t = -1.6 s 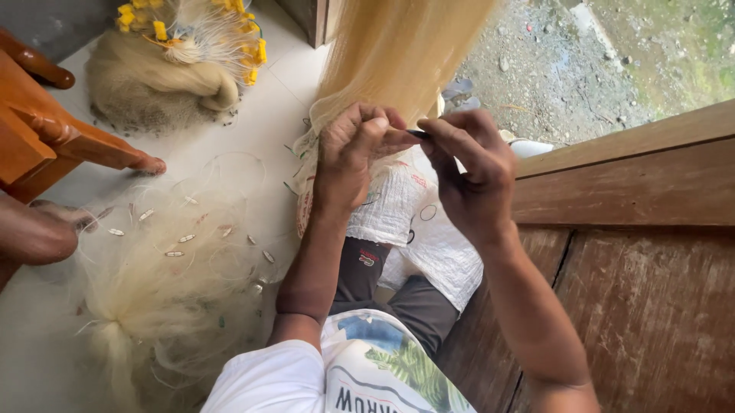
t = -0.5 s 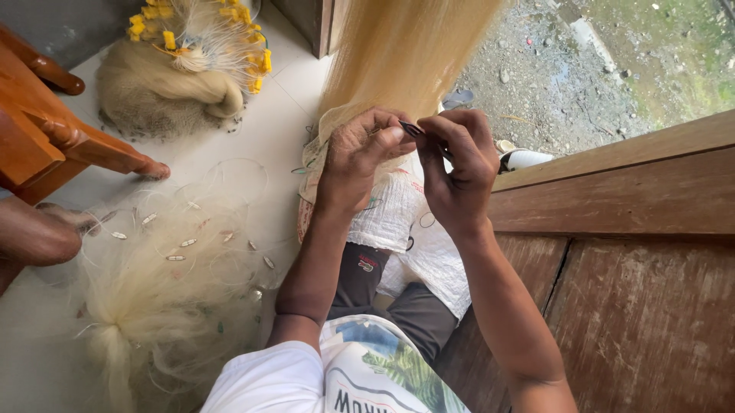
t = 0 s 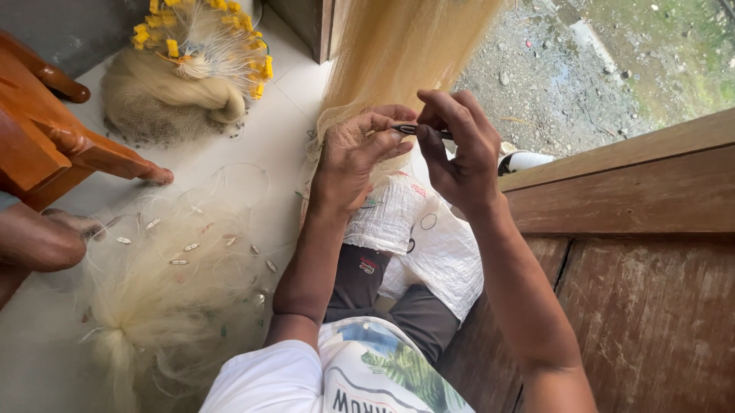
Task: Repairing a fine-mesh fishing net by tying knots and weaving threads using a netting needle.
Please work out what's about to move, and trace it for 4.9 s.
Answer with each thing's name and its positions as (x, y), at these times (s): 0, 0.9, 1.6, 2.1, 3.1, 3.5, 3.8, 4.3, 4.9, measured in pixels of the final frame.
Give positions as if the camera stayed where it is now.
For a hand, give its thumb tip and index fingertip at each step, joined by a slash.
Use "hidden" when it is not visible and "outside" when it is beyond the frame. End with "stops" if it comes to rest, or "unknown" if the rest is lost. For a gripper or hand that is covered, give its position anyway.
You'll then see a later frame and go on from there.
black netting needle: (420, 131) (397, 92) (423, 138) (384, 158) (367, 188) (393, 176) (493, 74) (454, 58) (508, 125)
golden fine-mesh fishing net: (396, 60) (394, 47) (402, 65) (405, 59) (404, 66) (411, 60) (403, 58) (390, 65) (408, 64)
left hand: (399, 134)/(397, 133) (397, 133)/(400, 128) (388, 135)/(385, 135) (386, 121)/(384, 120) (396, 118)/(414, 122) (401, 119)/(404, 113) (398, 115)/(408, 115) (403, 122)/(413, 128) (396, 123)/(411, 130)
right hand: (418, 123)/(420, 92) (397, 105)/(396, 90) (425, 141)/(420, 131) (383, 165)/(376, 150) (366, 190)/(357, 178) (395, 175)/(382, 162) (496, 60)/(480, 48) (461, 41)/(438, 28) (513, 141)/(501, 119)

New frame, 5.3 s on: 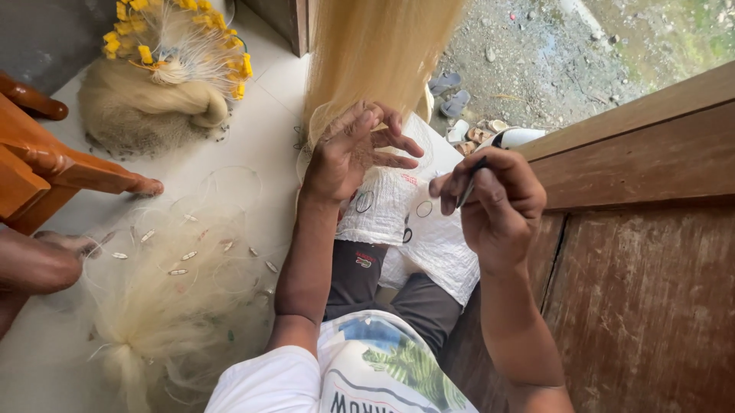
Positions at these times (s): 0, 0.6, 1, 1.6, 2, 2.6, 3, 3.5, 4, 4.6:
black netting needle: (470, 184) (415, 133) (415, 132) (413, 133) (414, 123) (430, 119) (409, 101) (403, 115) (400, 119) (396, 121)
left hand: (368, 116)/(382, 124) (384, 119)/(387, 124) (393, 119)/(394, 124) (390, 110)/(397, 110) (391, 111)/(393, 113) (398, 124)/(403, 117) (392, 120)/(396, 115) (381, 116)/(386, 119) (376, 118)/(382, 119) (371, 117)/(379, 121)
right hand: (489, 178)/(475, 162) (419, 136)/(415, 129) (419, 132)/(412, 129) (421, 133)/(412, 129) (424, 126)/(408, 107) (402, 105)/(414, 110) (402, 99)/(410, 98) (414, 118)/(402, 112) (405, 125)/(399, 115) (389, 120)/(391, 118)

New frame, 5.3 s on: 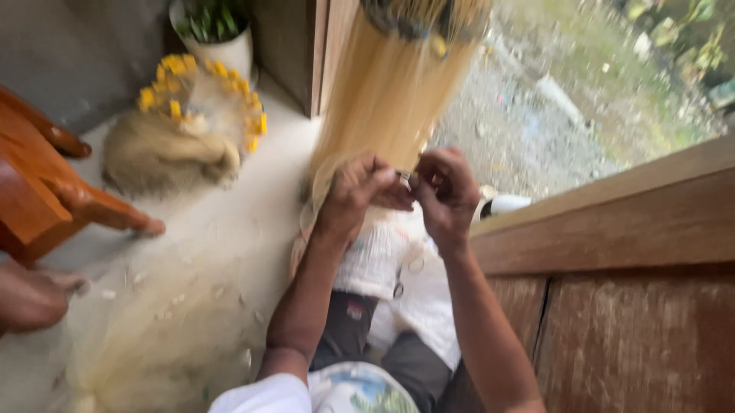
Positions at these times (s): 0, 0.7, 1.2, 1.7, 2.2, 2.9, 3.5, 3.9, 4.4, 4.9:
black netting needle: (409, 178) (417, 181) (404, 182) (400, 185) (403, 180) (401, 165) (452, 168) (508, 212) (428, 188) (414, 199)
golden fine-mesh fishing net: (388, 89) (416, 88) (419, 91) (421, 92) (420, 89) (423, 82) (415, 86) (406, 89) (401, 86) (398, 91)
left hand: (395, 174)/(395, 178) (407, 172)/(407, 180) (396, 175)/(397, 183) (385, 176)/(385, 181) (394, 176)/(394, 183) (390, 172)/(388, 178) (395, 177)/(396, 185) (386, 186)/(386, 190) stops
right hand: (411, 175)/(418, 159) (422, 181)/(438, 159) (409, 184)/(426, 162) (404, 184)/(409, 175) (412, 181)/(408, 156) (407, 175)/(395, 146) (468, 166)/(466, 156) (515, 213)/(513, 200) (412, 196)/(420, 176) (405, 199)/(401, 208)

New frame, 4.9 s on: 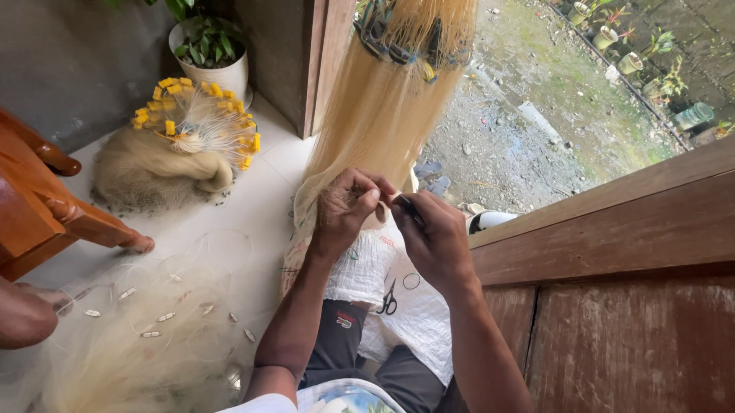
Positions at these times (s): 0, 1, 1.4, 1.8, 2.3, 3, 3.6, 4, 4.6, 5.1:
black netting needle: (405, 204) (419, 220) (407, 181) (406, 178) (403, 181) (407, 191) (402, 190) (393, 194) (389, 202) (399, 192)
left hand: (378, 189)/(377, 195) (381, 196)/(381, 205) (378, 195)/(378, 204) (379, 195)/(377, 205) (375, 192)/(372, 207) (378, 193)/(376, 201) (371, 194)/(371, 200) (368, 195)/(367, 202) (360, 196)/(363, 202) (381, 193)/(377, 192)
right hand: (396, 204)/(393, 213) (402, 217)/(394, 216) (396, 184)/(390, 177) (395, 178)/(392, 184) (397, 179)/(393, 184) (391, 194)/(389, 193) (386, 194)/(384, 193) (381, 195)/(380, 199) (379, 207)/(378, 208) (387, 198)/(384, 202)

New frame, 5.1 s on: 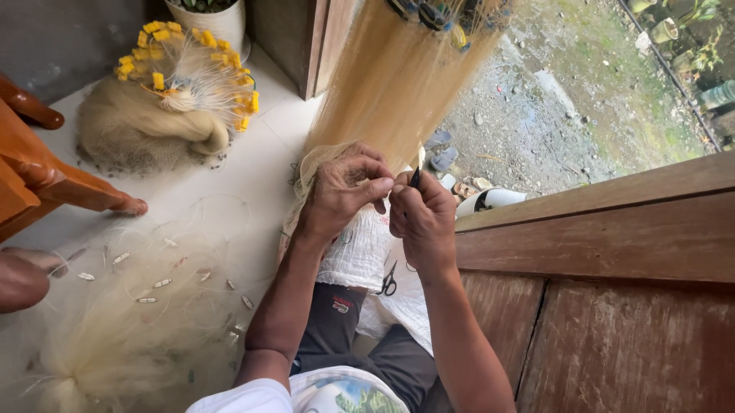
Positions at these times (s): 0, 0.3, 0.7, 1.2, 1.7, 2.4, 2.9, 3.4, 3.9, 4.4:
black netting needle: (415, 180) (421, 183) (436, 196) (446, 195) (446, 214) (415, 249) (435, 262) (406, 311) (405, 290) (422, 222)
golden fine-mesh fishing net: (401, 78) (403, 80) (393, 75) (393, 80) (387, 80) (394, 90) (395, 106) (395, 112) (408, 116) (400, 106)
left hand: (395, 181)/(390, 179) (397, 180)/(394, 184) (406, 184)/(402, 176) (405, 184)/(402, 182) (407, 186)/(406, 185) (395, 209)/(397, 204) (342, 237)/(353, 247) (295, 243)/(318, 242) (328, 208)/(336, 209) (366, 198)/(388, 204)
right hand: (400, 186)/(397, 190) (401, 187)/(399, 190) (416, 193)/(409, 189) (425, 193)/(414, 192) (428, 211)/(416, 207) (395, 243)/(387, 242) (436, 252)/(418, 241) (430, 292)/(418, 277) (406, 302)/(395, 273) (398, 202)/(407, 192)

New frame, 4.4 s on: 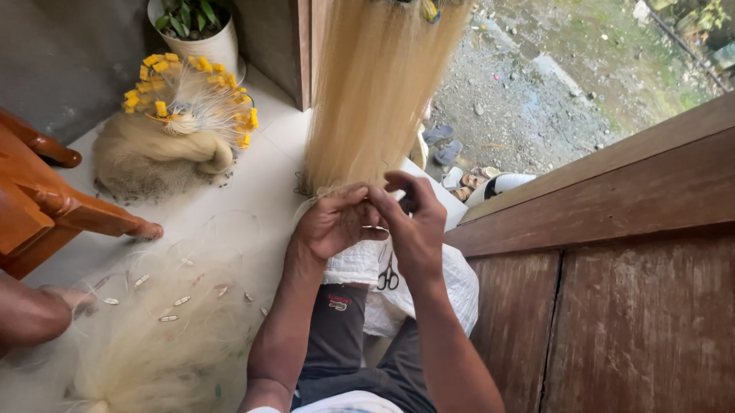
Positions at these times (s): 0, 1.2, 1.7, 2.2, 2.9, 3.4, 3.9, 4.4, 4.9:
black netting needle: (408, 203) (441, 209) (424, 217) (408, 225) (409, 221) (402, 225) (410, 228) (407, 272) (381, 256)
golden fine-mesh fishing net: (374, 92) (393, 104) (392, 104) (371, 111) (373, 104) (372, 108) (379, 110) (385, 132) (382, 141)
left hand: (355, 189)/(378, 193) (368, 183)/(383, 171) (343, 168)/(344, 182) (348, 171)/(321, 190) (356, 169)/(326, 189) (377, 177)/(334, 184) (381, 180)/(355, 188) (367, 164)/(344, 189) (362, 164)/(360, 171)
right hand: (380, 185)/(390, 176) (422, 203)/(419, 196) (405, 212)/(402, 206) (391, 218)/(387, 213) (392, 214)/(389, 209) (385, 218)/(382, 214) (396, 218)/(393, 212) (407, 263)/(408, 247) (370, 258)/(377, 241)

